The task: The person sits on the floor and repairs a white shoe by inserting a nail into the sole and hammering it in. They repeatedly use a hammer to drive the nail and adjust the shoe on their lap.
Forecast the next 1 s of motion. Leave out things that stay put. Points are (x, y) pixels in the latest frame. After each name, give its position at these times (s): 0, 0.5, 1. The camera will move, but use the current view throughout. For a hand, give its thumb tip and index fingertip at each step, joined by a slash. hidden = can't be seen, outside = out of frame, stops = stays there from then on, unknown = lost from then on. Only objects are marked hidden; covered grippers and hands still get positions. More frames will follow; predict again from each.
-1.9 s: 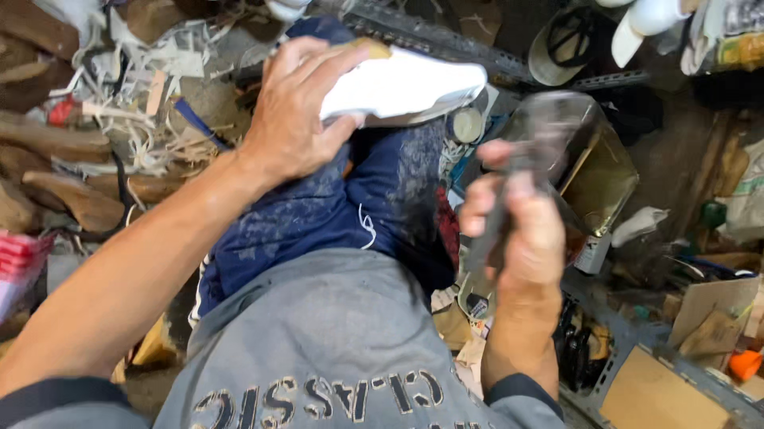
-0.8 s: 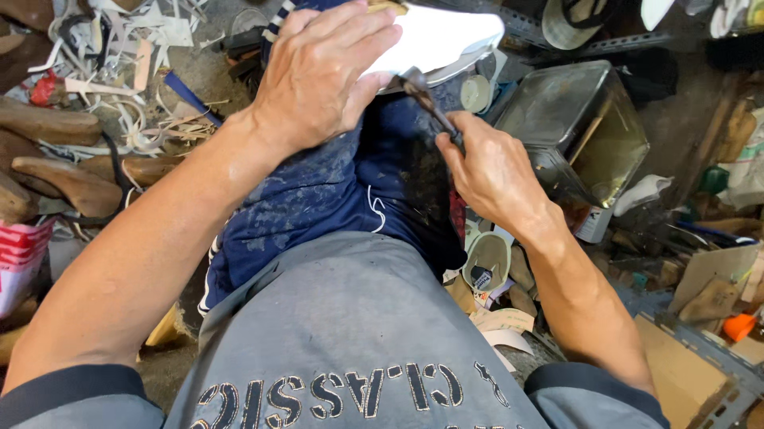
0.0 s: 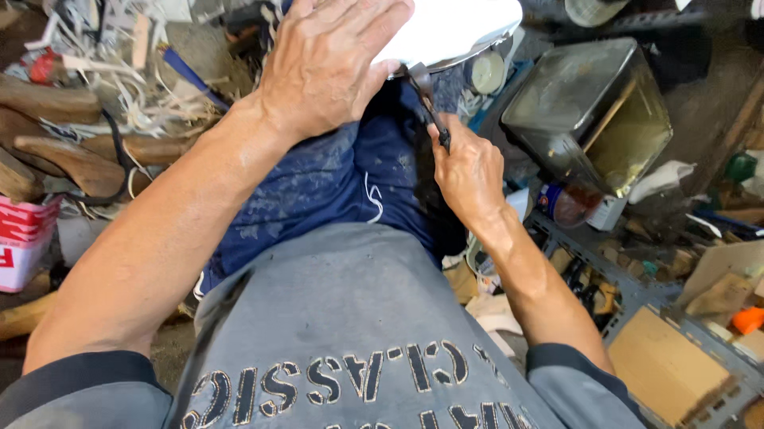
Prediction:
white shoe on wooden last: (424, 30) (415, 35) (413, 60)
black metal pincers: (433, 113) (427, 113) (466, 112)
left hand: (392, 69)/(406, 7) (411, 64)/(402, 8) (414, 40)/(366, 65)
right hand: (438, 133)/(441, 123) (439, 132)/(444, 122) (461, 143)/(492, 88)

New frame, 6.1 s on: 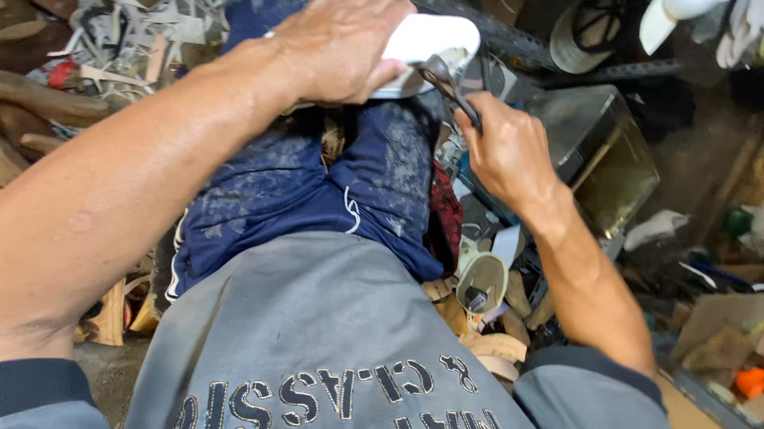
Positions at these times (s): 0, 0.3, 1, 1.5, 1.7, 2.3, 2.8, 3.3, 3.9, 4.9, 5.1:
white shoe on wooden last: (400, 50) (400, 52) (401, 58) (407, 65) (403, 75) (387, 81) (366, 67) (365, 73) (366, 77) (367, 80) (361, 83)
black metal pincers: (460, 100) (439, 126) (473, 103) (436, 137) (434, 147) (392, 223) stops
wooden-handled cobbler's hammer: hidden hidden hidden hidden hidden outside (561, 18) (504, 79) (426, 81) (446, 115) (474, 112)
right hand: (463, 114)/(467, 110) (447, 129)/(450, 136) (466, 113)/(479, 137) (439, 141)/(443, 151) (435, 150)/(441, 168) outside (532, 35)/(538, 5) (464, 78)/(465, 80) (407, 66)/(378, 33) (410, 86)/(404, 66) (452, 100)/(451, 100)

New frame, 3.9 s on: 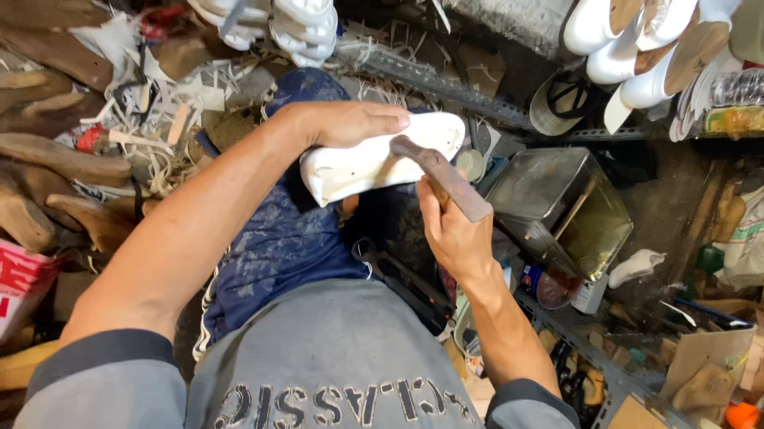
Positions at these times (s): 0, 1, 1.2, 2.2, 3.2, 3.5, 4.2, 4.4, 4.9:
wooden-handled cobbler's hammer: (442, 186) (460, 205) (476, 195) (499, 180) (418, 271) stops
left hand: (401, 119)/(414, 122) (404, 120)/(414, 128) (403, 136)/(420, 138) (370, 172)/(388, 106) (359, 173)/(371, 126) (368, 194)/(368, 146) (369, 187)/(366, 174) (372, 184)/(370, 176) (382, 169)/(368, 169)
right hand: (425, 171)/(403, 145) (426, 183)/(419, 163) (456, 185)/(454, 184) (481, 191)/(492, 194) (394, 185)/(397, 157) (388, 176)/(387, 162) (378, 181)/(388, 165) (382, 186)/(382, 154) (385, 167)/(391, 162)

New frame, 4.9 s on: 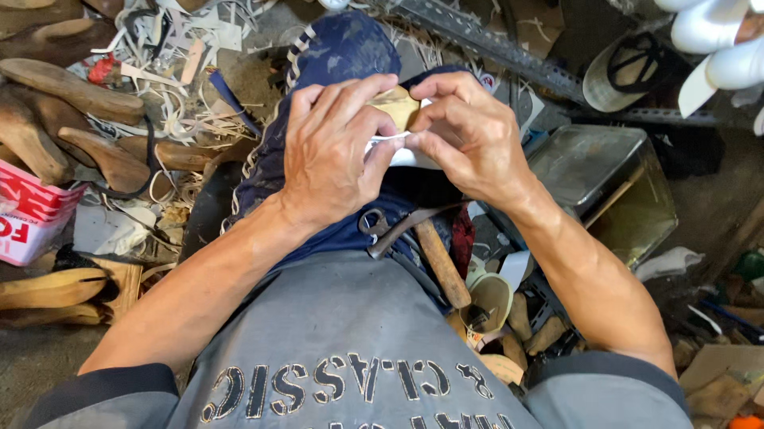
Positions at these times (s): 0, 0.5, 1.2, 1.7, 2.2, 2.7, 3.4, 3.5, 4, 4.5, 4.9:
white shoe on wooden last: (400, 129) (400, 149) (407, 122) (410, 127) (410, 126) (410, 123) (412, 122) (411, 122) (411, 120) (422, 117) (424, 113)
small nail: hidden hidden hidden hidden hidden hidden outside outside (523, 3) (419, 141) (416, 141)
left hand: (403, 134)/(386, 133) (389, 163)/(382, 119) (388, 128)/(368, 97) (391, 129)/(374, 95) (391, 128)/(374, 96) (393, 127)/(374, 95) (394, 126)/(376, 94) (394, 126)/(376, 93) (387, 124)/(373, 91) (396, 139)/(383, 103) (398, 142)/(386, 108)
right hand: (406, 132)/(415, 126) (406, 161)/(407, 101) outside outside outside outside outside outside outside (432, 140)/(425, 146) (432, 140)/(428, 149)

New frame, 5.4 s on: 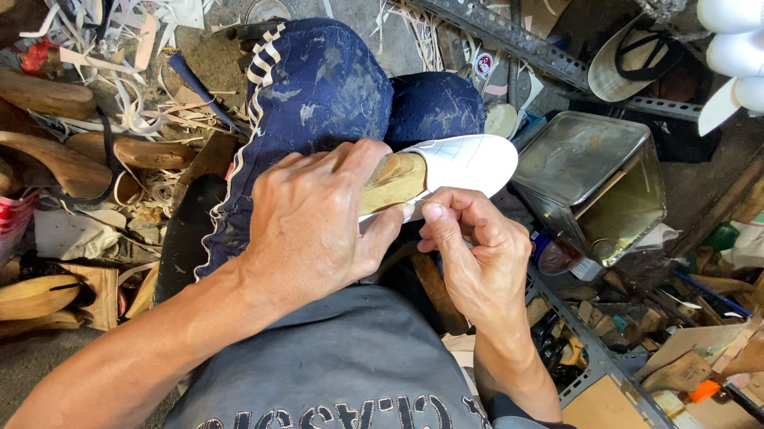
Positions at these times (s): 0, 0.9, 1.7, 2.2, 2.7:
white shoe on wooden last: (426, 176) (416, 177) (412, 198) (405, 182) (407, 164)
wooden-handled cobbler's hammer: (437, 290) (510, 296) (512, 254) (529, 256) (464, 265)
small nail: (417, 203) hidden hidden hidden (382, 158)
left hand: (399, 213)/(382, 172) (391, 188)/(369, 143) (388, 192)/(378, 145) (390, 187)/(378, 150) (395, 115)/(371, 148)
right hand: (434, 207)/(428, 213) (472, 304)/(487, 287) (474, 259)/(479, 232) (483, 257)/(481, 238) (444, 266)/(452, 236)

